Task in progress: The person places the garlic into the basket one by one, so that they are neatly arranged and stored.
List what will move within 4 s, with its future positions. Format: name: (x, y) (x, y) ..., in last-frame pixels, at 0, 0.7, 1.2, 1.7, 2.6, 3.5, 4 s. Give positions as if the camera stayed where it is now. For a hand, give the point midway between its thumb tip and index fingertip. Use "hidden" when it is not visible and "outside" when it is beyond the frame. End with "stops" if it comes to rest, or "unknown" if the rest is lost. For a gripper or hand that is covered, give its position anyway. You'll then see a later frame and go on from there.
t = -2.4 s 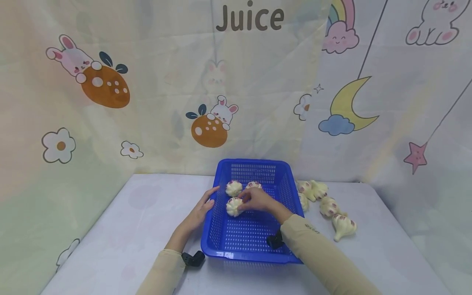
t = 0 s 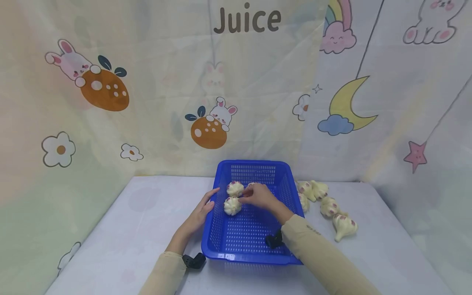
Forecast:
right hand: (242, 199) (284, 176) (336, 186) (345, 191) (345, 212) (346, 218) (349, 220)

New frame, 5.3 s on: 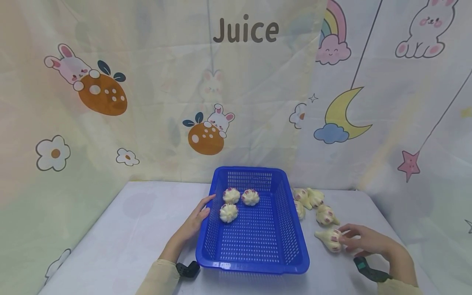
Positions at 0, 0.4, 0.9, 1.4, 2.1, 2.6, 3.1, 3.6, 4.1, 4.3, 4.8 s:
white garlic bulb with purple marks: (331, 240) (331, 242) (330, 244) (330, 245) (330, 246) (329, 246) (328, 243) (326, 239) (325, 236) (325, 234) (325, 232)
right hand: (342, 237) (342, 240) (339, 239) (335, 238) (334, 241) (332, 241) (331, 238) (329, 234) (329, 232) stops

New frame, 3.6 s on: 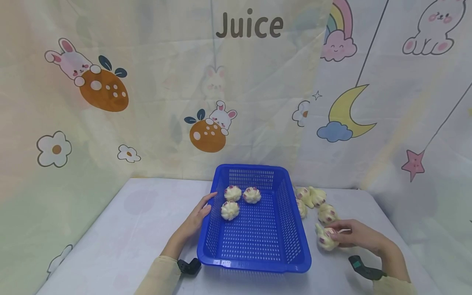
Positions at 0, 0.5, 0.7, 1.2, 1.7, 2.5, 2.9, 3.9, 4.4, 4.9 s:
white garlic bulb with purple marks: (328, 238) (327, 235) (327, 234) (327, 231) (326, 228) (325, 222) (323, 220) (321, 213) (319, 211) (318, 209)
right hand: (331, 234) (331, 231) (331, 230) (330, 228) (330, 225) (329, 218) (328, 216) (326, 210) (325, 208) unknown

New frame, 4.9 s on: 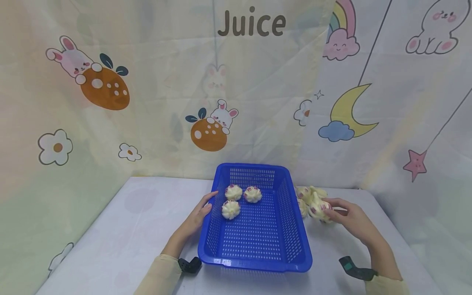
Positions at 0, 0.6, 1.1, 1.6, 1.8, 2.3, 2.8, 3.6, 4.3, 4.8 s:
white garlic bulb with purple marks: (319, 209) (317, 207) (314, 205) (310, 203) (307, 204) (301, 205) (297, 206) (286, 210) (279, 211) (273, 210)

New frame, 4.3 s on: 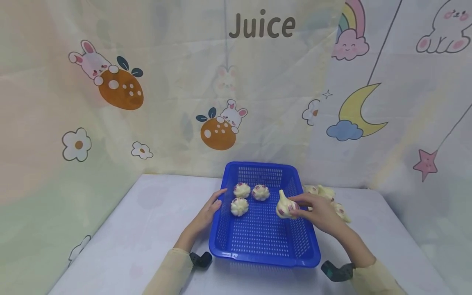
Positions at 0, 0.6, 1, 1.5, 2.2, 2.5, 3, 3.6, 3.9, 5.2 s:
white garlic bulb with purple marks: (287, 208) (281, 208) (280, 211) (278, 209) (264, 206) (262, 206) (260, 210) stops
right hand: (292, 207) (286, 207) (284, 209) (282, 206) (268, 203) (266, 204) (264, 207) stops

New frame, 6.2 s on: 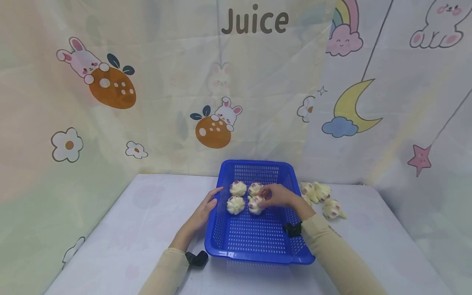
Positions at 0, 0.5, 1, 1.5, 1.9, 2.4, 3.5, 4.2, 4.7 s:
right hand: (260, 203) (260, 202) (260, 201) (260, 197) (277, 183) (308, 187) (338, 198) (335, 202) (332, 205)

